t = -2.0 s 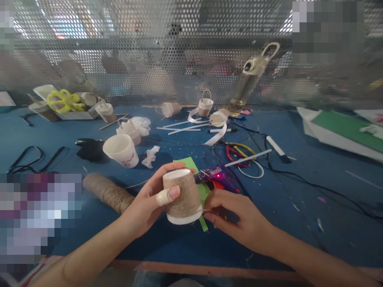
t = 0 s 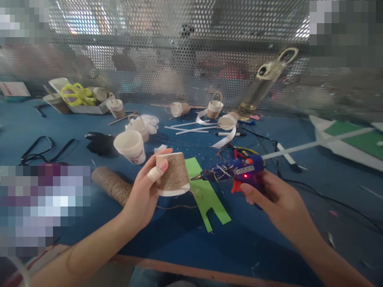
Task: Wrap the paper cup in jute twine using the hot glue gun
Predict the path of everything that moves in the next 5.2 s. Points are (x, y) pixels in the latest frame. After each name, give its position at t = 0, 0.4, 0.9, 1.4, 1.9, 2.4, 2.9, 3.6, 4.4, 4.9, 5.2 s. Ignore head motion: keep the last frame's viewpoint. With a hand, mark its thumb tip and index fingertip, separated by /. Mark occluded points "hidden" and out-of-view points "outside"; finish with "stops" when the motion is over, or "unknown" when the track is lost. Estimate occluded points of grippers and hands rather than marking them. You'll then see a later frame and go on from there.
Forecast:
twine-wrapped paper cup: (173, 175) (174, 175) (179, 178) (181, 180) (181, 181) stops
blue hot glue gun: (241, 171) (245, 180) (252, 193) (257, 199) (255, 200) (255, 202) stops
left hand: (164, 159)/(171, 151) (166, 159)/(174, 153) (171, 162)/(179, 155) (173, 163)/(181, 158) (175, 164)/(182, 158) (175, 165)/(182, 158) (177, 165)/(183, 158) (178, 166)/(183, 159) (180, 168)/(184, 160) (180, 168)/(184, 159) (177, 166)/(183, 158)
right hand: (240, 183)/(242, 180) (239, 189)/(236, 189) (231, 201)/(238, 209) (234, 203)/(241, 210) (234, 206)/(237, 210) (235, 207)/(237, 209) (235, 207)/(240, 210) (234, 210)/(245, 213) stops

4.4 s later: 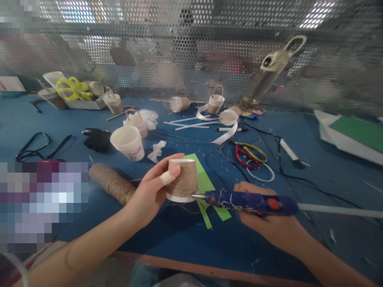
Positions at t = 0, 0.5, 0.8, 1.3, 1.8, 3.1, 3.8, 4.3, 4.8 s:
blue hot glue gun: (255, 203) (255, 203) (256, 202) (256, 203) (254, 202) (251, 195) (231, 185) (232, 179) (231, 174)
left hand: (179, 165)/(183, 156) (178, 165)/(183, 156) (176, 163)/(182, 155) (180, 166)/(181, 155) (174, 162)/(181, 156) (170, 160)/(177, 151) (171, 159)/(177, 150) (172, 160)/(178, 150) (173, 161)/(180, 152)
right hand: (235, 208)/(245, 213) (235, 208)/(245, 211) (237, 206)/(247, 211) (235, 206)/(245, 211) (235, 206)/(247, 211) (234, 201)/(242, 205) (221, 194)/(226, 196) (221, 184)/(224, 183) (224, 181)/(243, 190)

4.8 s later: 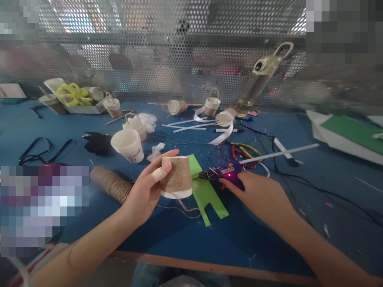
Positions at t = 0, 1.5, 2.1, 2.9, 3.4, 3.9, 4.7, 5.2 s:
twine-wrapped paper cup: (176, 177) (187, 186) (190, 189) (192, 195) stops
spool of jute twine: (113, 185) (121, 187) (123, 188) (123, 189) (122, 191) stops
left hand: (171, 161)/(178, 152) (191, 184)/(190, 161) (194, 185)/(193, 163) (194, 182)/(194, 167) (194, 183)/(195, 169) (192, 181)/(194, 168) (192, 182)/(193, 170) (192, 179)/(190, 171)
right hand: (221, 181)/(240, 188) (211, 210)/(213, 214) (216, 213)/(215, 218) (222, 214)/(221, 220) (221, 211)/(220, 217) (219, 209)/(218, 217) (219, 205)/(219, 213) (219, 202)/(219, 209)

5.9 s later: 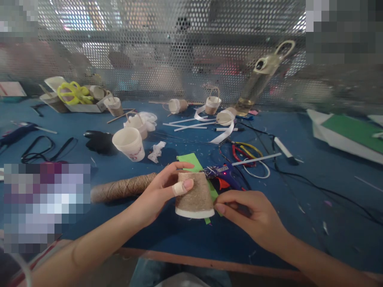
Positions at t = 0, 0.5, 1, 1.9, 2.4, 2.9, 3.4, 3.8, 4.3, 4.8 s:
twine-wrapped paper cup: (194, 195) (196, 195) (195, 198) (196, 197) (179, 186) (167, 182) (162, 181) (188, 216) (195, 259) (196, 254)
blue hot glue gun: (227, 175) (227, 175) (227, 175) (227, 175) (225, 173) (225, 169) (240, 165) (233, 167) (207, 173) (206, 174)
left hand: (195, 178)/(193, 169) (196, 180)/(196, 172) (203, 192)/(201, 176) (198, 194)/(197, 168) (171, 179)/(182, 152) (154, 172)/(174, 147) (150, 170)/(169, 146) (186, 214)/(204, 173) outside/(247, 232) (205, 274)/(247, 233)
right hand: (215, 205)/(218, 215) (215, 203)/(216, 211) (215, 205)/(216, 211) (217, 206)/(220, 214) (224, 181)/(237, 184) (226, 179)/(234, 178) (233, 177)/(244, 168) (231, 176)/(230, 168) (226, 183)/(211, 167) (227, 186)/(211, 170)

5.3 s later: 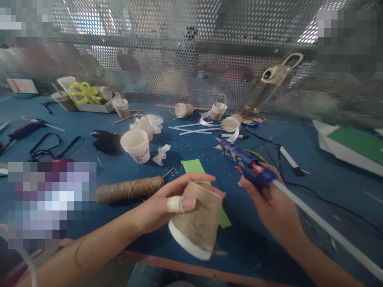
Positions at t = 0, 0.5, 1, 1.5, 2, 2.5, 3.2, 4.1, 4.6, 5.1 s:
twine-wrapped paper cup: (196, 220) (184, 184) (183, 183) (185, 183) (186, 183) (185, 183) (188, 185) (185, 185) stops
blue hot glue gun: (247, 163) (263, 168) (265, 207) (260, 215) (260, 221) (260, 221) (261, 226) (259, 221) (262, 224) (258, 219)
left hand: (195, 201)/(214, 181) (180, 163)/(190, 159) (179, 164)/(186, 155) (183, 165)/(188, 157) (188, 170)/(189, 159) (185, 169)/(189, 159) (189, 174)/(190, 160) (180, 166)/(188, 157) (180, 166)/(191, 159) (177, 164)/(189, 158)
right hand: (243, 178)/(242, 173) (248, 175)/(241, 177) (235, 201)/(245, 212) (234, 212)/(249, 217) (233, 216)/(251, 220) (234, 213)/(253, 219) (235, 219)/(254, 224) (236, 216)/(254, 220) (237, 217)/(255, 222) (237, 213)/(256, 218)

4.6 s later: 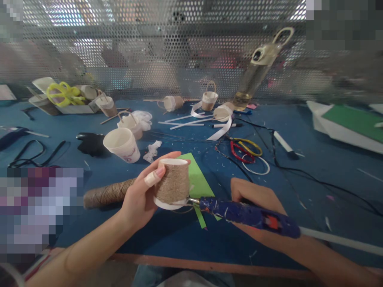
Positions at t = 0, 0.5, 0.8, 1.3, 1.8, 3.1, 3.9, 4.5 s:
twine-wrapped paper cup: (172, 183) (170, 184) (170, 180) (172, 183) (177, 186) (187, 197) (192, 202) (194, 204)
blue hot glue gun: (251, 215) (248, 210) (239, 180) (221, 172) (218, 173) (222, 175) stops
left hand: (164, 163)/(177, 154) (160, 162)/(175, 153) (157, 158)/(173, 150) (159, 162)/(174, 153) (170, 166)/(179, 157) (184, 182)/(190, 178) (186, 186)/(191, 182) (184, 189)/(192, 183)
right hand: (229, 208)/(246, 213) (229, 205)/(247, 209) (220, 189)/(230, 190) (218, 177)/(225, 185) (221, 179)/(234, 186) (217, 208)/(224, 216) (213, 216)/(226, 221) (211, 215)/(224, 222)

